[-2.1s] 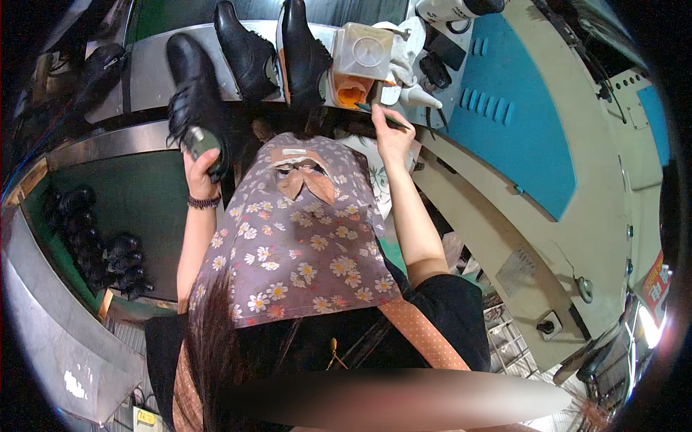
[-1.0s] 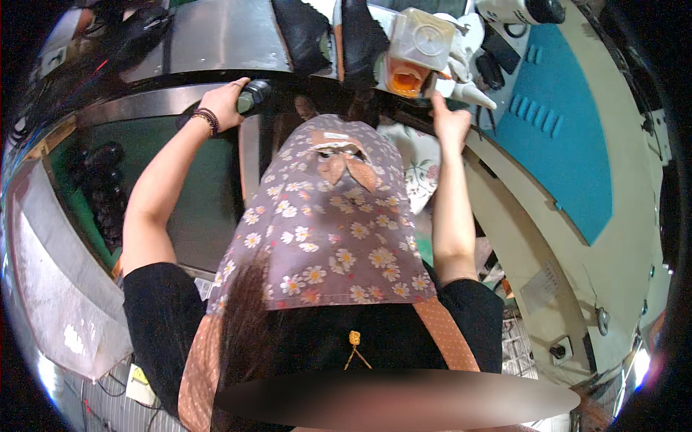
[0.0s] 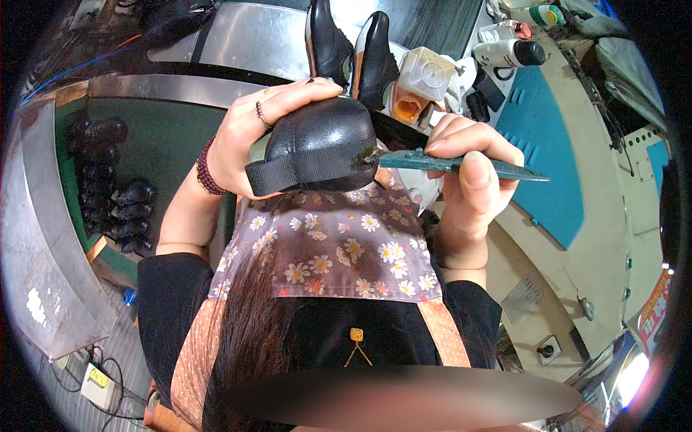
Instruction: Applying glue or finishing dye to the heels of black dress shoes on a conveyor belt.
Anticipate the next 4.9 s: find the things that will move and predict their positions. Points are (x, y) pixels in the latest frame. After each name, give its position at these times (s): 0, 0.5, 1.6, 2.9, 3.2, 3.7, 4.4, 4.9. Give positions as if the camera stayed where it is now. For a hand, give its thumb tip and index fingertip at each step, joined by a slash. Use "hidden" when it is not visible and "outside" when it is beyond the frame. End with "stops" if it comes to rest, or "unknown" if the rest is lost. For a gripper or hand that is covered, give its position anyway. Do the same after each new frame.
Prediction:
teal-handled glue brush: (454, 164) (467, 172) (472, 192) (476, 176) (471, 170) (449, 259) (439, 263) (448, 200)
black leather dress shoe: (316, 146) (307, 156) (317, 173) (304, 165) (301, 162) (310, 150) (309, 150) (286, 159)
left hand: (308, 180)/(329, 90) (302, 194)/(322, 99) (304, 212)/(341, 117) (316, 168)/(333, 106) (306, 195)/(325, 98) (301, 198)/(327, 93) (294, 207)/(323, 90) (290, 196)/(303, 98)
right hand: (459, 162)/(435, 153) (440, 162)/(452, 155) (444, 207)/(450, 193) (459, 164)/(458, 176) (449, 168)/(449, 167) (399, 287)/(450, 224) (390, 277)/(431, 225) (410, 256)/(432, 168)

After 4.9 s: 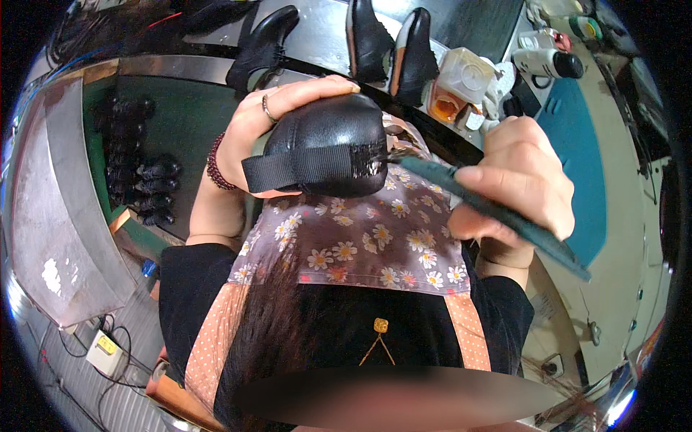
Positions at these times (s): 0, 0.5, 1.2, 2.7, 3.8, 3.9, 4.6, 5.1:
teal-handled glue brush: (487, 208) (436, 124) (447, 80) (464, 127) (498, 145) (501, 149) (496, 184) (498, 182)
black leather dress shoe: (321, 147) (275, 169) (190, 143) (162, 150) stops
black leather dress shoe: (262, 49) (262, 49) (262, 49) (289, 90) (394, 87) (401, 97) (366, 152) (367, 156)
left hand: (322, 185)/(342, 86) (290, 170)/(278, 112) (168, 131)/(152, 151) (297, 100)/(267, 106) (335, 124)/(344, 61) (342, 132)/(353, 64) (342, 198)/(367, 90) (339, 188)/(365, 86)
right hand: (443, 262)/(473, 173) (407, 150)/(423, 114) (428, 86)/(437, 89) (455, 117)/(458, 124) (513, 134)/(490, 138) (520, 141)/(492, 141) (498, 185)/(479, 165) (465, 164)/(482, 153)

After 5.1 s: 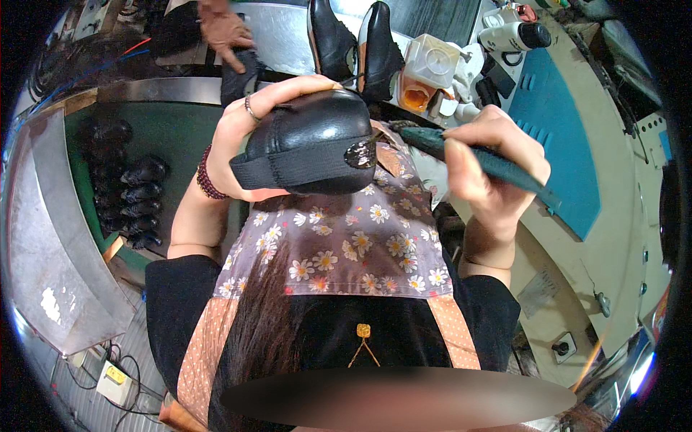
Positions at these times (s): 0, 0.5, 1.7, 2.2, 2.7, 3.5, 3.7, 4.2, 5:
teal-handled glue brush: (474, 160) (501, 179) (497, 183) (494, 153) (486, 164) (448, 87) (427, 68) (439, 82) (475, 126)
black leather dress shoe: (311, 144) (340, 171) (337, 165) (326, 167) (327, 168) (172, 175) (125, 162) (163, 138) (145, 144)
black leather dress shoe: (239, 71) (239, 71) (239, 71) (239, 71) (239, 71) (239, 71) (239, 71) (239, 71) (279, 32)
left hand: (307, 187)/(324, 82) (299, 212)/(337, 92) (309, 205)/(340, 94) (311, 197)/(336, 98) (286, 208)/(317, 83) (248, 202)/(230, 106) (210, 154)/(163, 127) (156, 134)/(142, 147) (294, 72)/(264, 51)
right hand: (436, 146)/(453, 133) (471, 195)/(476, 169) (462, 198)/(466, 180) (467, 148)/(465, 148) (465, 142)/(463, 150) (434, 68)/(432, 70) (411, 54)/(414, 51) (420, 68)/(428, 90) (463, 120)/(466, 111)

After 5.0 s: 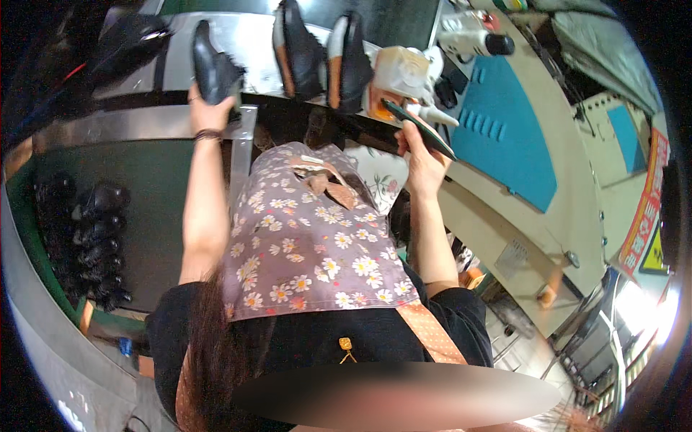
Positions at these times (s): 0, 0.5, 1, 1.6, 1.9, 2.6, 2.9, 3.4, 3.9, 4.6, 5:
teal-handled glue brush: (417, 127) (377, 121) (374, 118) (410, 120) (435, 190) (438, 212) (438, 217) (454, 229) (447, 218) (443, 214) (453, 228)
black leather dress shoe: (215, 69) (184, 131) (191, 120) (275, 124) (322, 246) (307, 256) (319, 259) (329, 272) (319, 264) (324, 261) (323, 271)
left hand: (232, 98)/(199, 81) (187, 164)/(189, 163) (202, 154)/(220, 134) (244, 153)/(246, 89) (282, 213)/(279, 111) (278, 225)/(292, 130) (281, 231)/(290, 126) (284, 254)/(299, 140) (288, 283)/(300, 146) (287, 262)/(302, 144) (294, 254)/(302, 155)
right hand: (406, 124)/(407, 114) (369, 114)/(371, 119) (361, 113)/(366, 119) (410, 107)/(397, 115) (453, 196)/(414, 175) (407, 220)/(415, 187) (410, 220)/(417, 189) (444, 254)/(435, 210) (432, 241)/(426, 209) (429, 229)/(423, 204) (462, 242)/(442, 209)

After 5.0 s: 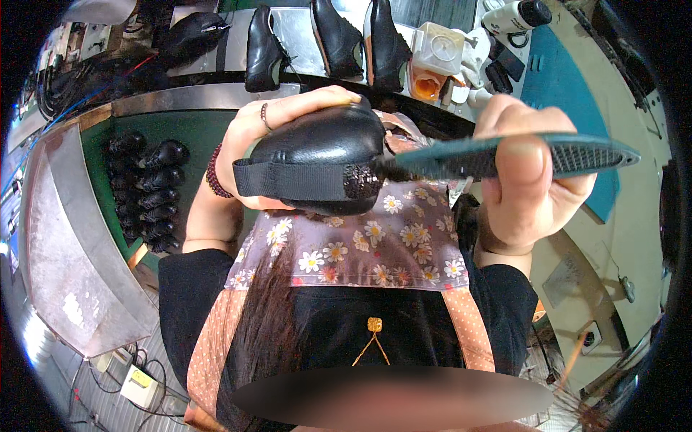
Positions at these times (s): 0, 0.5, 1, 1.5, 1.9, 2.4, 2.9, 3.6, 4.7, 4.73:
teal-handled glue brush: (506, 158) (499, 138) (466, 248) (453, 255) (471, 271) (409, 203) (367, 59) (367, 26) (473, 110) (469, 110)
black leather dress shoe: (316, 160) (303, 148) (312, 138) (319, 141) (318, 147) (293, 175) (175, 243) (207, 249) (193, 210) (193, 210)
black leather dress shoe: (264, 51) (264, 51) (264, 51) (264, 51) (264, 51) (264, 51) (264, 51) (264, 51) (252, 58) (253, 69)
left hand: (329, 202)/(349, 98) (322, 186)/(334, 86) (327, 191)/(329, 75) (328, 186)/(332, 81) (327, 194)/(331, 85) (294, 150)/(292, 118) (240, 218)/(198, 197) (221, 235)/(204, 264) (240, 77)/(259, 65) (240, 85)/(258, 74)
right hand: (516, 165)/(494, 142) (460, 128)/(466, 133) (414, 270)/(474, 210) (407, 272)/(451, 222) (417, 305)/(466, 243) (376, 255)/(389, 181) (349, 82)/(358, 68) (358, 43)/(363, 42) (464, 98)/(462, 103) (462, 98)/(461, 103)

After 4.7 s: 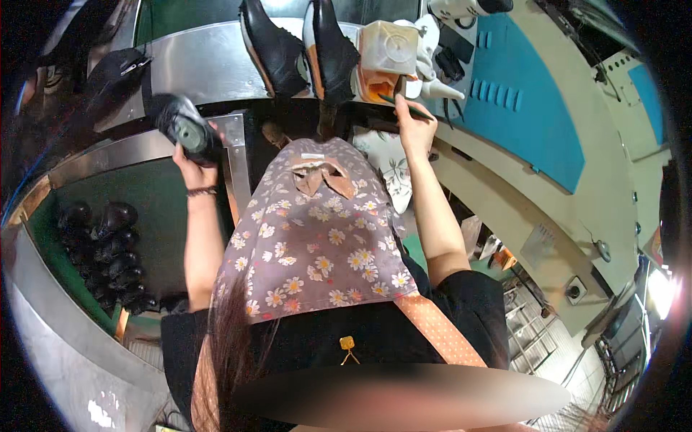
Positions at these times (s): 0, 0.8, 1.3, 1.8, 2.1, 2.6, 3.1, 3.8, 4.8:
teal-handled glue brush: (408, 108) (388, 104) (412, 107) (394, 189) (385, 198) (419, 210) (414, 244) (412, 232) (406, 201)
black leather dress shoe: (187, 127) (189, 132) (236, 143) (223, 232) (231, 238) (246, 245) (258, 256) (264, 260) (243, 272)
left hand: (182, 138)/(196, 121) (213, 157)/(229, 143) (239, 165)/(233, 109) (261, 228)/(249, 126) (266, 244)/(250, 131) (268, 244)/(262, 142) (271, 275)/(278, 152) (268, 286)/(283, 158) (272, 267)/(251, 148)
right hand: (398, 98)/(398, 102) (377, 99)/(393, 113) (414, 94)/(405, 101) (416, 195)/(383, 175) (393, 211)/(372, 183) (384, 210)/(390, 183) (381, 275)/(395, 226) (372, 259)/(388, 215) (387, 200)/(390, 199)

